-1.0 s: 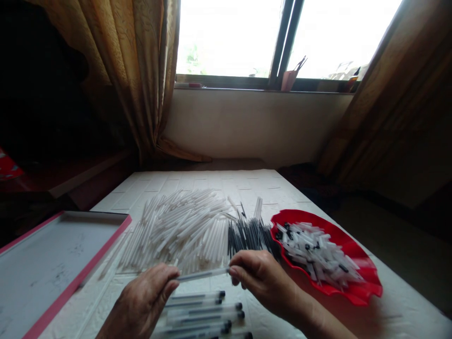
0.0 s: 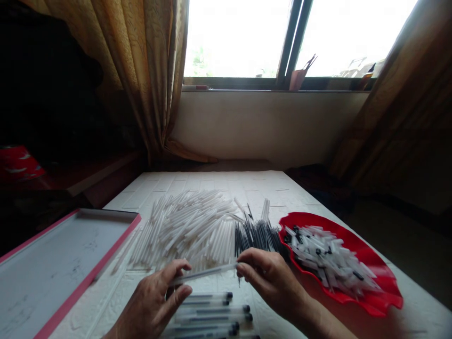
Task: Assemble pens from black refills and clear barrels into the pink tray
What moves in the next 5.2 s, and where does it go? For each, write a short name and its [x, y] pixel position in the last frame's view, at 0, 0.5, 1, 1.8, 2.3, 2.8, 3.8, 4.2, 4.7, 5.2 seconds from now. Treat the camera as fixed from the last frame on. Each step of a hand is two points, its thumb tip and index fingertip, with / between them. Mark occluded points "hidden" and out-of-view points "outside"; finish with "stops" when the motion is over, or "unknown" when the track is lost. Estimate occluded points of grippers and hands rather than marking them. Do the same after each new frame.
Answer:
clear pen with black tip: [206, 272] [205, 271] [207, 270] [202, 269] [209, 277] [213, 282] [213, 282] [210, 288] [215, 314] [212, 314]
left hand: [188, 286]/[190, 275] [186, 283]/[189, 268] [188, 284]/[189, 268] [187, 283]/[191, 273] [195, 289]/[197, 282] [194, 294]/[198, 285] [194, 291]/[198, 284] [198, 297]/[201, 287] unknown
right hand: [238, 264]/[239, 274] [238, 264]/[238, 271] [238, 263]/[239, 273] [260, 245]/[256, 247] [299, 231]/[296, 232] [242, 276]/[244, 286] [249, 261]/[246, 265] [234, 291]/[234, 296] [231, 334]/[249, 337] [231, 326]/[246, 332]

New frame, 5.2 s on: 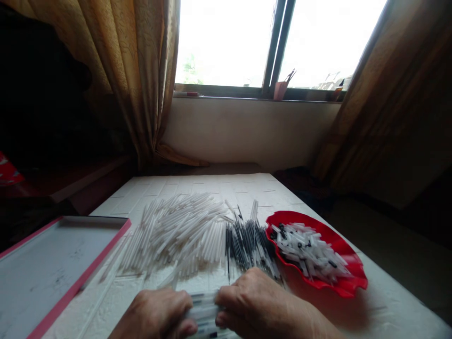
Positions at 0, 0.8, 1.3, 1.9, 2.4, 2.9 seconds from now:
clear pen with black tip: [203, 310] [220, 331] [187, 288] [165, 261] hidden hidden
right hand: [220, 319]/[235, 323] outside [287, 281]/[303, 305] [312, 230]/[313, 233] [249, 276]/[256, 293] [246, 299]/[244, 309]

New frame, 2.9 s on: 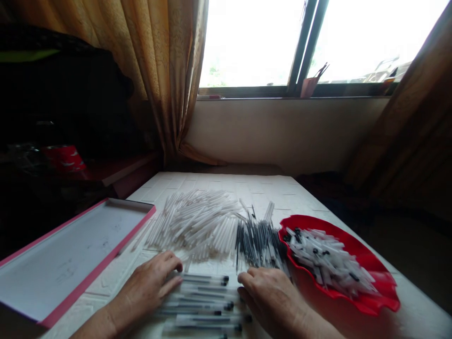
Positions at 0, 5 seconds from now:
clear pen with black tip: [200, 279] [204, 269]
right hand: [251, 289]/[248, 298] [221, 288]/[217, 253]

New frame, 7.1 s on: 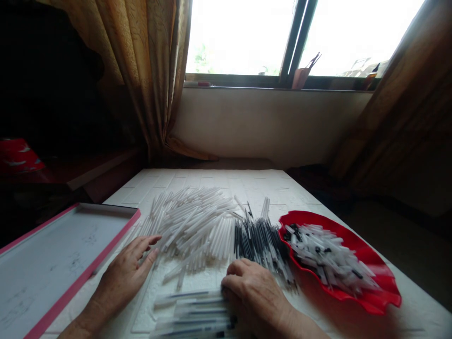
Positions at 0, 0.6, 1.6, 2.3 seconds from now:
clear pen with black tip: [192, 296] [207, 278] [209, 269] [210, 265]
left hand: [157, 248]/[159, 239] [182, 296]/[185, 279] [180, 283]/[182, 272] [179, 278]/[182, 266]
right hand: [229, 293]/[232, 299] [243, 266]/[239, 271] [245, 263]/[242, 264] [246, 259]/[244, 261]

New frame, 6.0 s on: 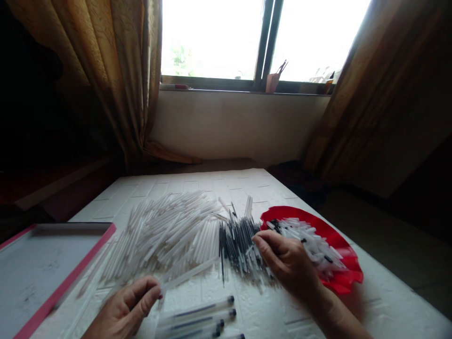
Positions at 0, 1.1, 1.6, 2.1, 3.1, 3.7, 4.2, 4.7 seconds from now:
clear pen with black tip: [200, 308] [200, 308] [200, 308] [200, 308] [200, 308] [200, 308] [197, 303] [194, 285]
right hand: [254, 240]/[250, 246] [229, 277]/[236, 288] unknown

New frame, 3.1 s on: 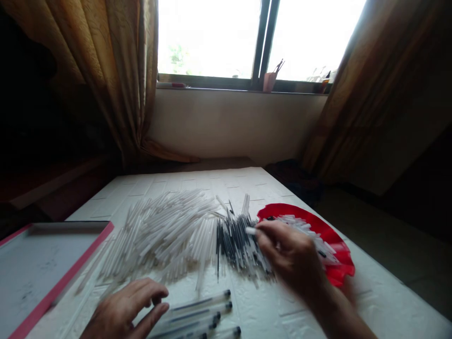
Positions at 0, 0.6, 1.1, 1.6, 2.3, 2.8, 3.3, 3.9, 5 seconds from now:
clear pen with black tip: [198, 302] [198, 302] [194, 298] [191, 280] [190, 281] [190, 281] [187, 285] [189, 292] [161, 300]
left hand: [164, 306]/[164, 297] [164, 322]/[164, 318] [159, 303]/[167, 305] [153, 291]/[159, 286] [155, 290]/[156, 294] [155, 294]/[161, 291] [161, 299]/[165, 285] [170, 305]/[175, 301] [162, 303]/[166, 293]
right hand: [261, 234]/[255, 233] [235, 282]/[236, 289] [234, 288]/[233, 300] [224, 270]/[227, 290] [224, 276]/[222, 284] [225, 276]/[222, 284] [224, 276]/[221, 282] [225, 272]/[220, 277] [193, 323]/outside

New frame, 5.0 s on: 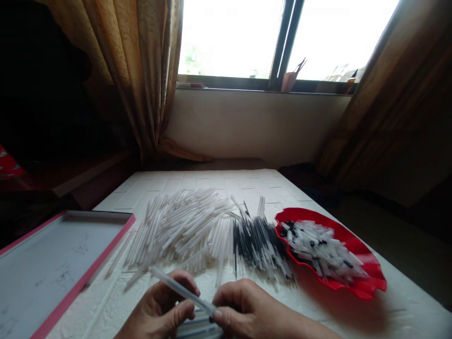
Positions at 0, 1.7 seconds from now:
right hand: [217, 317]/[213, 333] [245, 296]/[233, 263]

